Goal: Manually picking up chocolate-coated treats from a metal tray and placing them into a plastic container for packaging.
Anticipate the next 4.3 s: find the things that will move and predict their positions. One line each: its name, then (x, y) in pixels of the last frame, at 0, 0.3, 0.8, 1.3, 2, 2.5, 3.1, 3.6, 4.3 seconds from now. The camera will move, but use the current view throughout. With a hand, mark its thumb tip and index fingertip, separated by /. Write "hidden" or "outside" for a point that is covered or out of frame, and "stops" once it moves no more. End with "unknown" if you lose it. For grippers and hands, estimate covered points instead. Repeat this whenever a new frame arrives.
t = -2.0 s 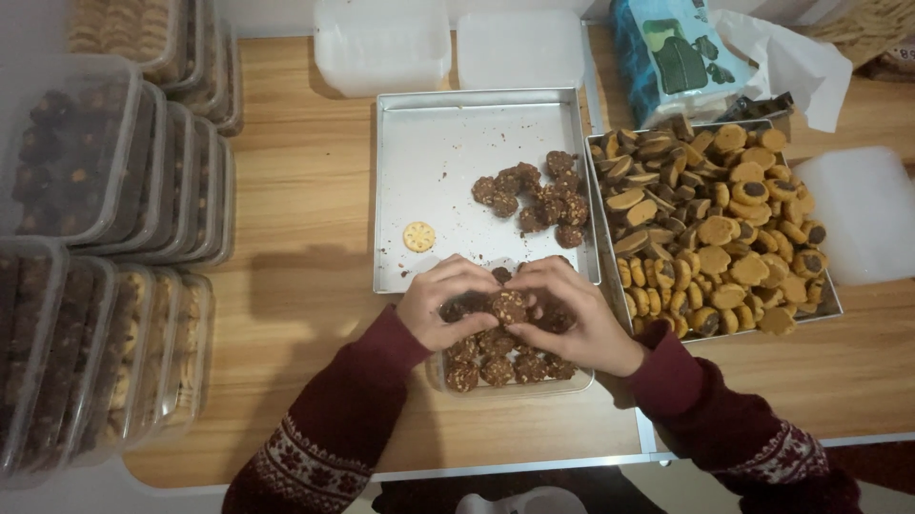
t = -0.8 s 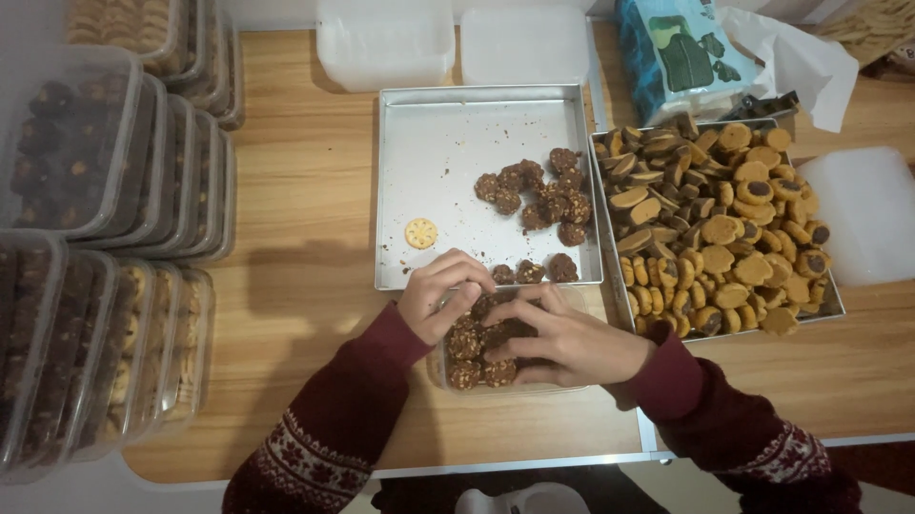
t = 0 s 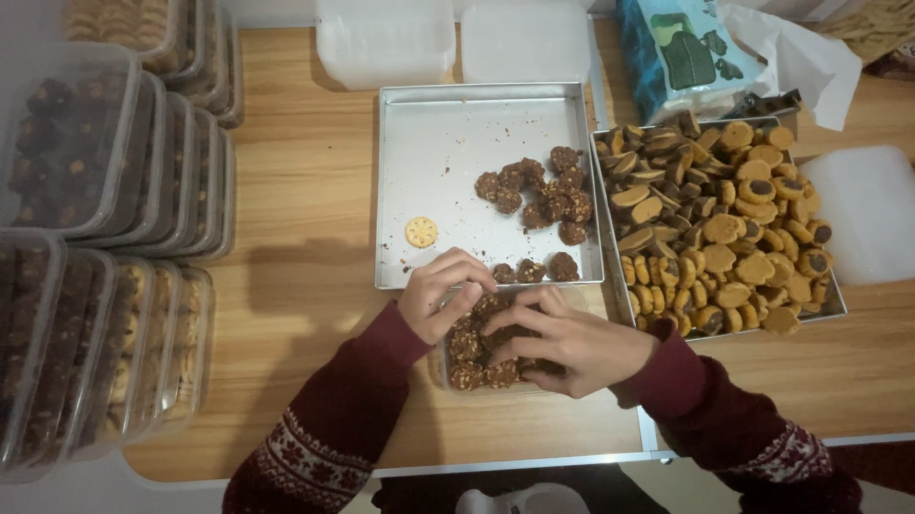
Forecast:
nutty chocolate ball: (573, 231) (573, 231) (573, 231) (573, 231) (580, 225) (580, 221) (573, 238) (543, 257) (534, 273)
right hand: (522, 373)/(496, 363) (521, 370)/(504, 365) (524, 369)/(503, 365) (610, 235)/(590, 224) (586, 240)/(581, 194) (579, 236)/(588, 204) (593, 236)/(562, 219) (562, 257)/(527, 244) (529, 304)/(525, 258)

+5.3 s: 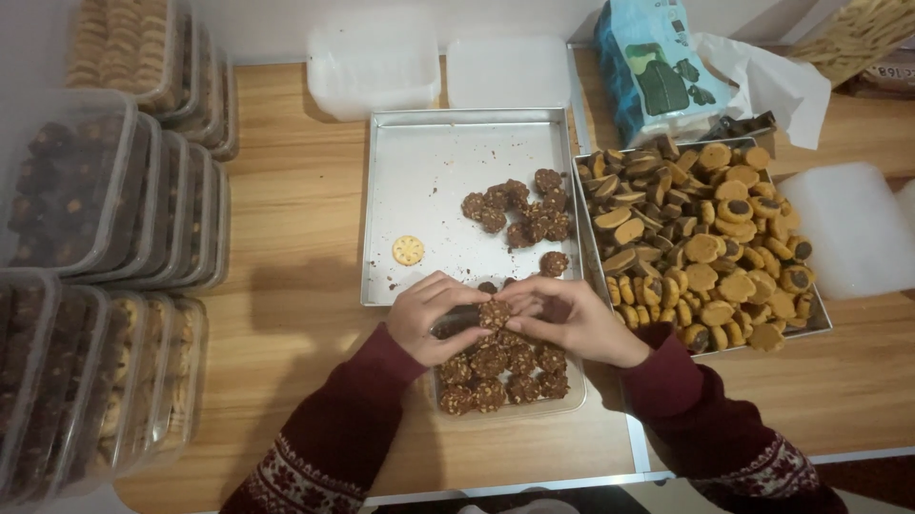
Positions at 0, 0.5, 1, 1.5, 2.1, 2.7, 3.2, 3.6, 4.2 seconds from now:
right hand: (512, 331)/(493, 300) (509, 335)/(494, 301) (510, 335)/(499, 307) (509, 340)/(500, 315) (508, 337)/(501, 313) (507, 342)/(505, 321) (508, 333)/(496, 316) (510, 339)/(495, 316) (510, 341)/(501, 320)

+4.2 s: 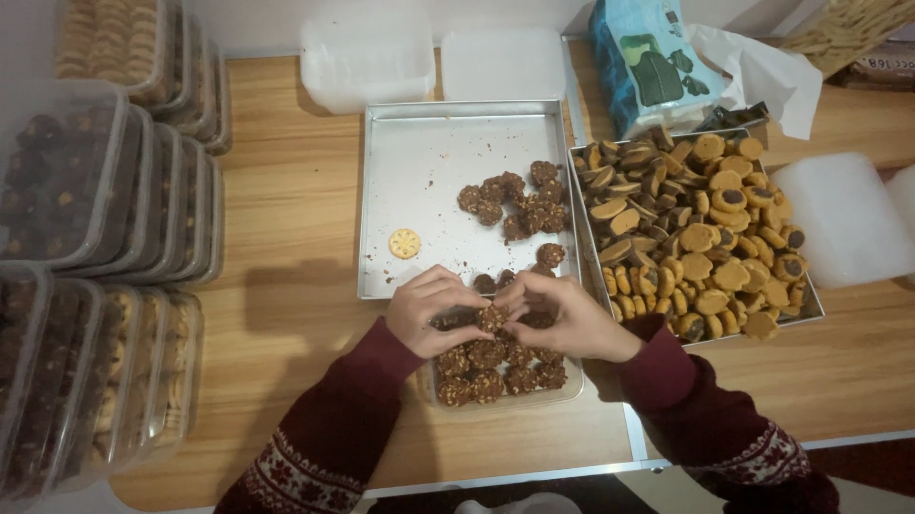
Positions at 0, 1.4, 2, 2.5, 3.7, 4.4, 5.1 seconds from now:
nutty chocolate ball: (490, 317) (489, 311) (499, 285) (511, 282) (533, 319) (539, 324) (539, 324)
left hand: (487, 336)/(484, 309) (491, 331)/(482, 302) (479, 316)/(475, 307) (463, 311)/(475, 299) stops
right hand: (508, 332)/(500, 310) (501, 324)/(491, 301) (512, 292)/(496, 272) (515, 304)/(515, 277) (514, 337)/(514, 317) (558, 275)/(543, 265) (550, 273)/(541, 269)

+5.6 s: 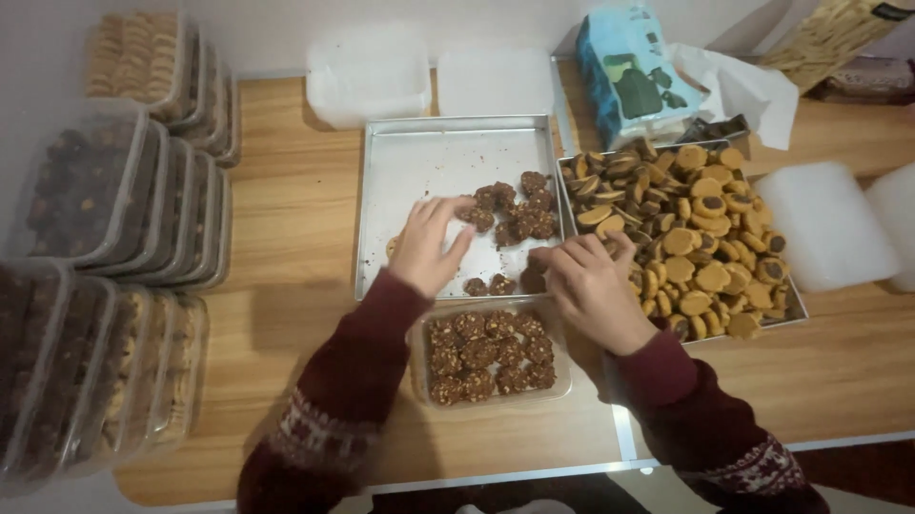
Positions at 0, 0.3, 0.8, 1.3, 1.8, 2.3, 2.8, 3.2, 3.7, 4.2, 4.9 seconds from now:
nutty chocolate ball: (480, 220) (480, 215) (465, 209) (481, 249) (502, 257) (515, 279) stops
left hand: (469, 229)/(474, 204) (476, 205)/(484, 175) (475, 222)/(476, 197) (482, 264)/(481, 247) (497, 286)/(512, 246) (510, 289)/(521, 253) (504, 289)/(511, 267) (499, 289)/(507, 268) (498, 290)/(508, 264) (506, 287)/(506, 274) (502, 279)/(508, 274)
right hand: (554, 276)/(541, 261) (567, 267)/(554, 260) (569, 265)/(551, 247) (553, 276)/(537, 257) (523, 293)/(530, 247) (526, 289)/(518, 261) (531, 289)/(524, 260) (533, 285)/(528, 256) (534, 285)/(530, 255) (533, 288)/(526, 265) (536, 285)/(528, 270)

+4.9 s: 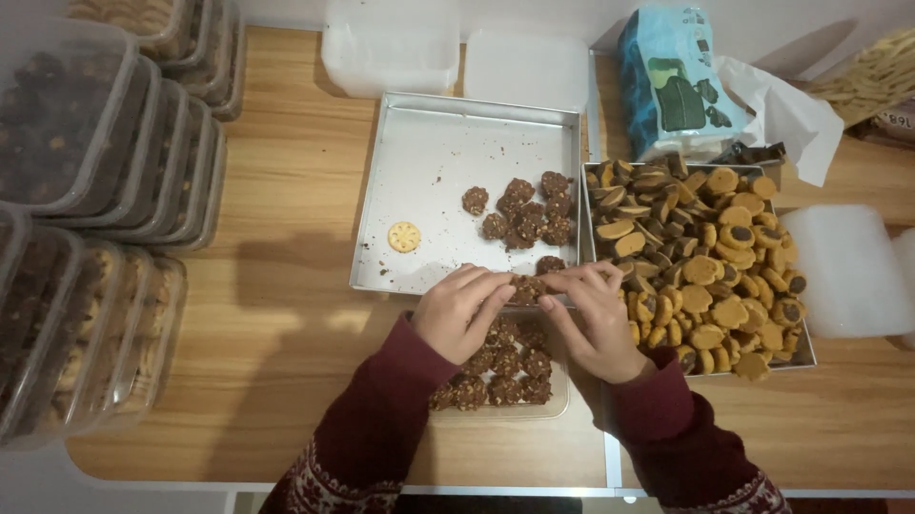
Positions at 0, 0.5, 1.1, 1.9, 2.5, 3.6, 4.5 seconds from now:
nutty chocolate ball: (526, 290) (527, 294) (524, 298) (525, 301) (526, 306) (507, 362) (505, 360)
left hand: (511, 287)/(518, 282) (509, 288)/(519, 273) (504, 288)/(526, 276) (516, 301)/(523, 300) (524, 298)/(521, 311) (486, 263)/(489, 301) (484, 263)/(491, 294)
right hand: (545, 297)/(538, 279) (546, 297)/(538, 285) (547, 298)/(537, 296) (532, 311)/(531, 284) (517, 324)/(523, 288) (503, 386)/(516, 348) (506, 382)/(513, 346)

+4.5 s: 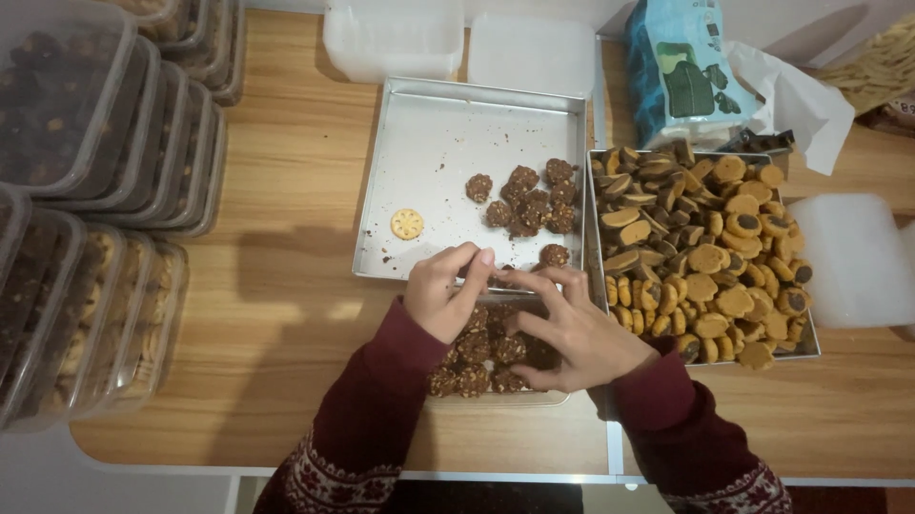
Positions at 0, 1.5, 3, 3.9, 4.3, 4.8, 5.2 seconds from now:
nutty chocolate ball: (497, 214) (497, 214) (497, 214) (527, 195) (526, 199) (519, 237) (510, 280)
left hand: (489, 251)/(495, 282) (486, 250)/(493, 264) (524, 173)/(528, 162) (530, 203)/(519, 187) (525, 201)/(518, 176) (516, 235)/(501, 204) (509, 287)/(504, 238)
right hand: (510, 371)/(517, 334) (564, 277)/(548, 262) (501, 414)/(501, 407) (509, 410)/(502, 404) (514, 411)/(504, 406) (518, 388)/(502, 380) (535, 333)/(543, 310)

